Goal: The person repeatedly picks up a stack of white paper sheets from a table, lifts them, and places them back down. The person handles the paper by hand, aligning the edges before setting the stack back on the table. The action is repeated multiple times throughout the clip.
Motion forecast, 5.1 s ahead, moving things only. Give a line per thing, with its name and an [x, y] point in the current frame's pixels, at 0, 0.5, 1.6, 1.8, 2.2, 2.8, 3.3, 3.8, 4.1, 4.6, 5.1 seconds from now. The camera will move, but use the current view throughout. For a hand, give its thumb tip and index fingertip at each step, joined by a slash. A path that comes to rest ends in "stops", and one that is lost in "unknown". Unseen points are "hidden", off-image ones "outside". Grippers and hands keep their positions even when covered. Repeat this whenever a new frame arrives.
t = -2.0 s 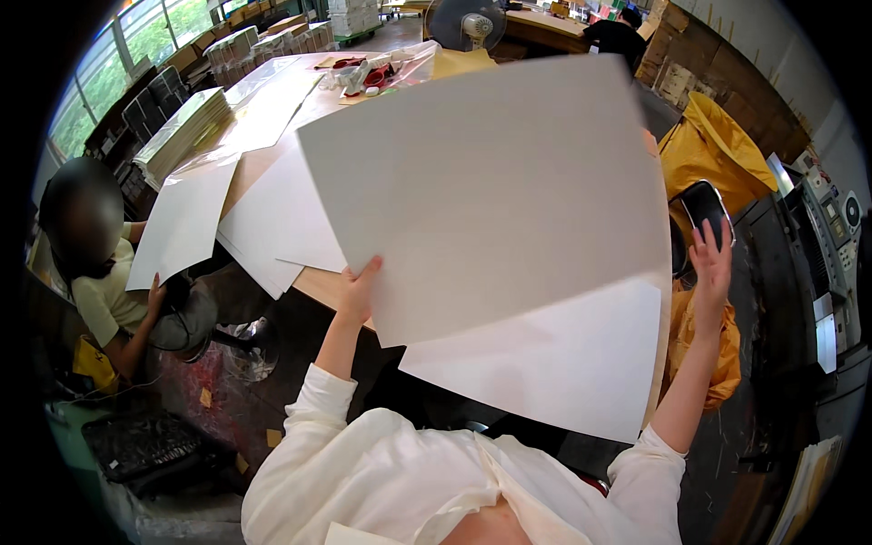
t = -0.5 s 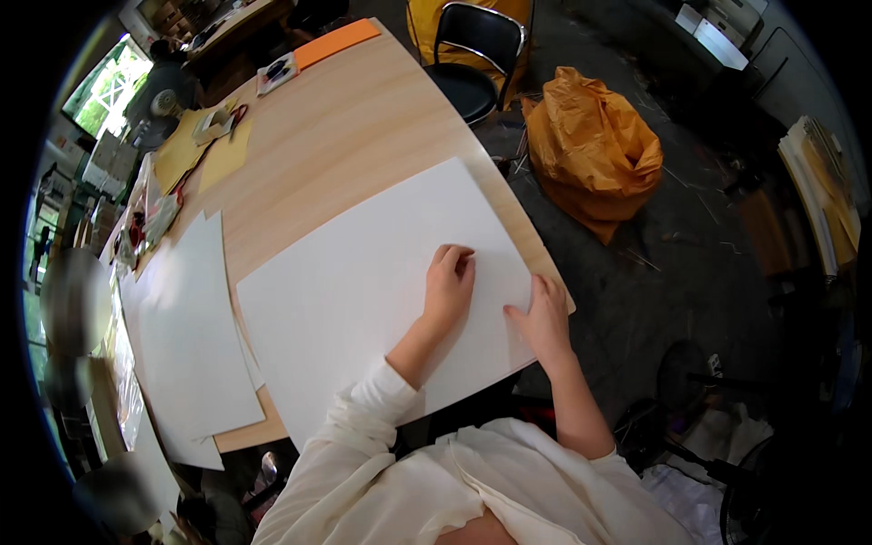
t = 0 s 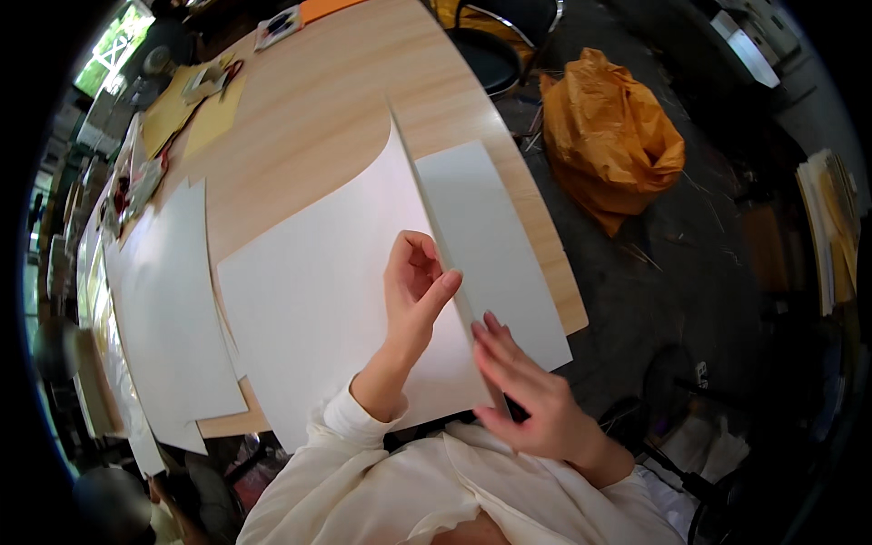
batch of white paper sheets: [357, 293] [349, 298] [342, 285] [342, 285] [343, 286] [343, 286] [343, 285] [338, 288] stops
left hand: [457, 271]/[435, 255] [453, 316]/[407, 284] [449, 348]/[388, 297] [450, 345]/[388, 298] [448, 345]/[388, 296] [447, 342]/[387, 297] [440, 337]/[389, 297] [422, 328]/[389, 299] [444, 341]/[382, 302] [441, 355]/[374, 310] [441, 355]/[374, 310]
right hand: [481, 404]/[481, 341] [434, 362]/[446, 266] unknown

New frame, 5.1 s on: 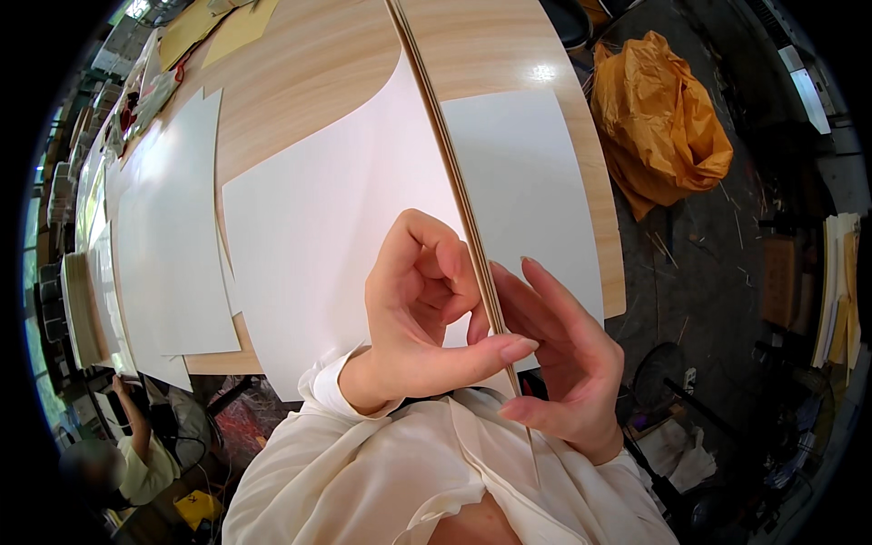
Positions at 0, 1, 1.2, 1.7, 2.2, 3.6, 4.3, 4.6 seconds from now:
batch of white paper sheets: [371, 225] [374, 221] [370, 220] [370, 218] [372, 219] [399, 220] [387, 225] [390, 223]
left hand: [526, 341]/[443, 267] [525, 352]/[439, 277] [520, 354]/[434, 281] [519, 356]/[424, 286] [509, 355]/[431, 291] [495, 263]/[554, 256] [502, 270]/[553, 269] [501, 268]/[548, 273]
right hand: [493, 415]/[527, 258] [505, 409]/[515, 278] [514, 395]/[512, 279] [527, 393]/[503, 299] [499, 400]/[504, 288] [563, 353]/[559, 296] [563, 353]/[562, 301] [562, 274]/[595, 246]

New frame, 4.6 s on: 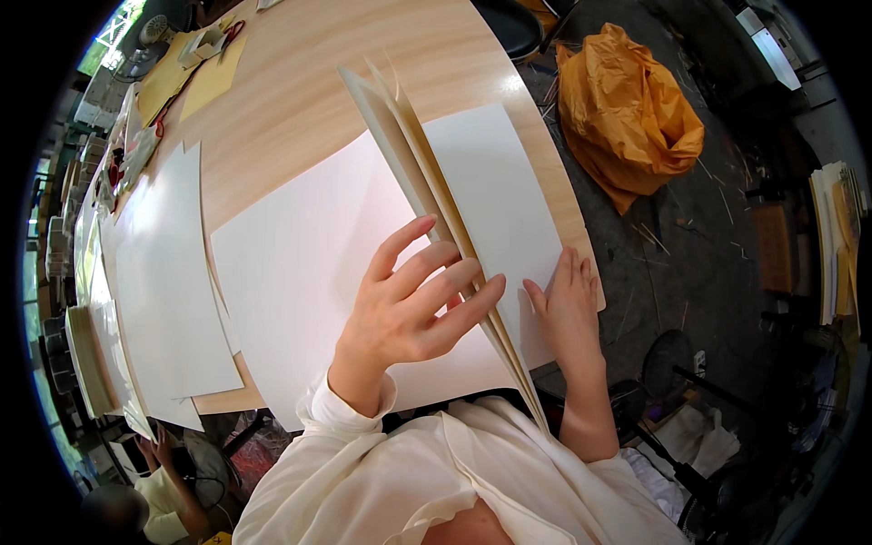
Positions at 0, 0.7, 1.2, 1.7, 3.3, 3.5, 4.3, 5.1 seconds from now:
batch of white paper sheets: [347, 255] [348, 257] [355, 254] [355, 256] [348, 260] [353, 256] [379, 238] [298, 183]
left hand: [456, 282]/[497, 281] [451, 282]/[497, 277] [459, 278]/[480, 282] [467, 280]/[488, 282] [457, 286]/[505, 286] [459, 285]/[518, 285] [212, 301]/[206, 292] [219, 341]/[213, 328]
right hand: [533, 279]/[563, 247] [532, 291]/[555, 250] [540, 282]/[570, 259] [566, 284]/[578, 266] [539, 366]/[542, 319] [540, 340]/[552, 272] [593, 220]/[584, 193] [577, 190]/[587, 149]

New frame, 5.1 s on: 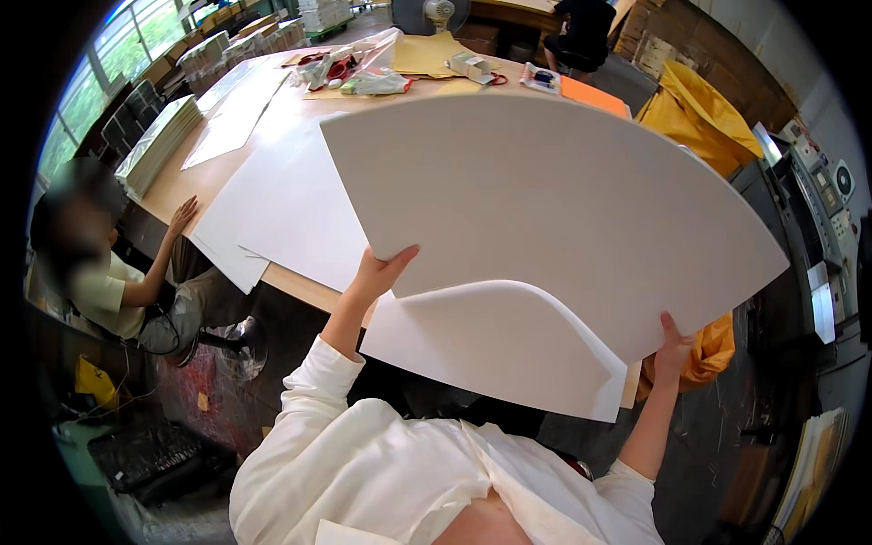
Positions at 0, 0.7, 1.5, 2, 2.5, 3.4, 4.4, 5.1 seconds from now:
batch of white paper sheets: [531, 218] [300, 183] [290, 195] [299, 183] [299, 183] [299, 183] [299, 183] hidden
left hand: [408, 247]/[409, 237] [265, 247]/[267, 245] [246, 255]/[223, 266] [418, 244]/[416, 226] [595, 322]/[601, 318] [622, 314]/[611, 290] stops
right hand: [666, 311]/[676, 296] [591, 245]/[589, 233] [580, 304]/[578, 291] [623, 358]/[634, 346] [606, 366]/[624, 364] [610, 366]/[626, 332] [616, 358]/[626, 328] [620, 356]/[628, 328]

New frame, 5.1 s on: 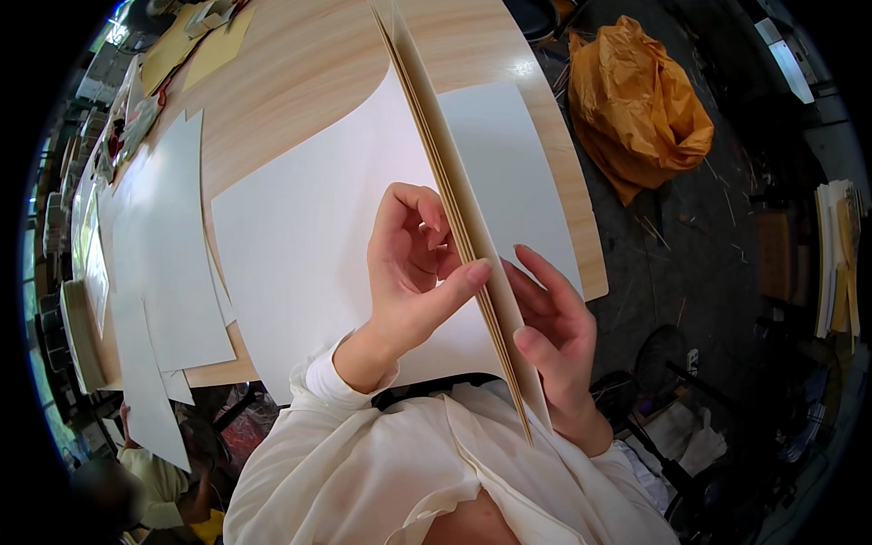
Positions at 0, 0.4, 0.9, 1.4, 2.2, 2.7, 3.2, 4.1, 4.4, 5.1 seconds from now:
batch of white paper sheets: [357, 234] [356, 234] [368, 218] [348, 222] [359, 211] [356, 216] [354, 219] [350, 208] [354, 207] [354, 225]
left hand: [490, 264]/[433, 220] [483, 265]/[431, 221] [469, 278]/[409, 229] [494, 316]/[510, 256] [465, 335]/[477, 278] [458, 354]/[476, 286] [458, 365]/[475, 289] [460, 379]/[438, 304] [467, 370]/[464, 289] [480, 360]/[477, 278]
right hand: [512, 333]/[519, 248] [496, 347]/[486, 295] [474, 354]/[472, 292] [546, 249]/[582, 228] [494, 346]/[508, 241] [500, 359]/[509, 243] [504, 357]/[509, 242] [544, 249]/[573, 212] [540, 251]/[575, 224] [523, 264]/[566, 222]

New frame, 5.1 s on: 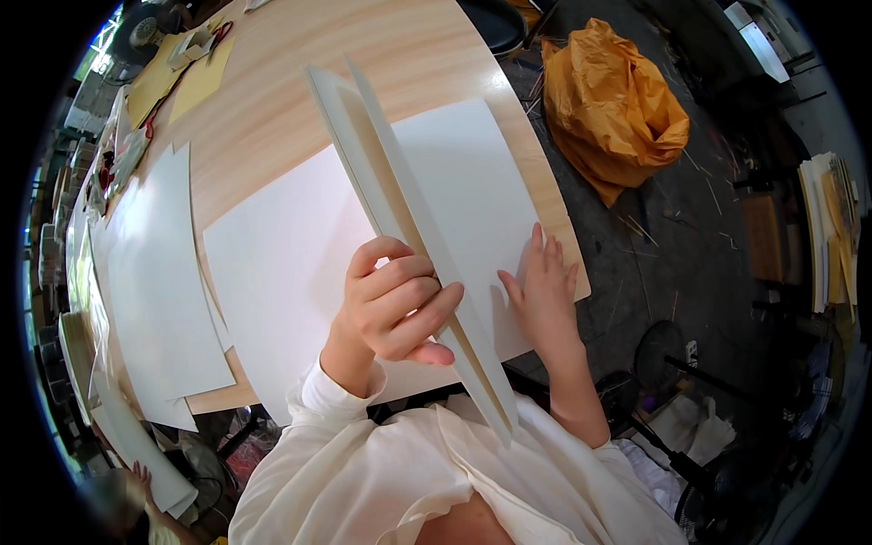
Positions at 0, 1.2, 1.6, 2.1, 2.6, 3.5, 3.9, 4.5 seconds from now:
batch of white paper sheets: [341, 248] [335, 250] [331, 259] [381, 251] [329, 260] [182, 284] [167, 301] [168, 291]
left hand: [458, 364]/[453, 289] [460, 382]/[472, 296] [463, 361]/[467, 290] [285, 206]/[241, 178] [188, 321]/[193, 309] [202, 389]/[201, 372] [188, 413]/[188, 402] [178, 391]/[184, 386]
right hand: [505, 273]/[543, 229] [508, 341]/[506, 317] [510, 316]/[505, 265] [509, 195]/[497, 187] [603, 222]/[596, 193] [420, 94]/[433, 30] [363, 189]/[368, 150] [406, 210]/[408, 182]

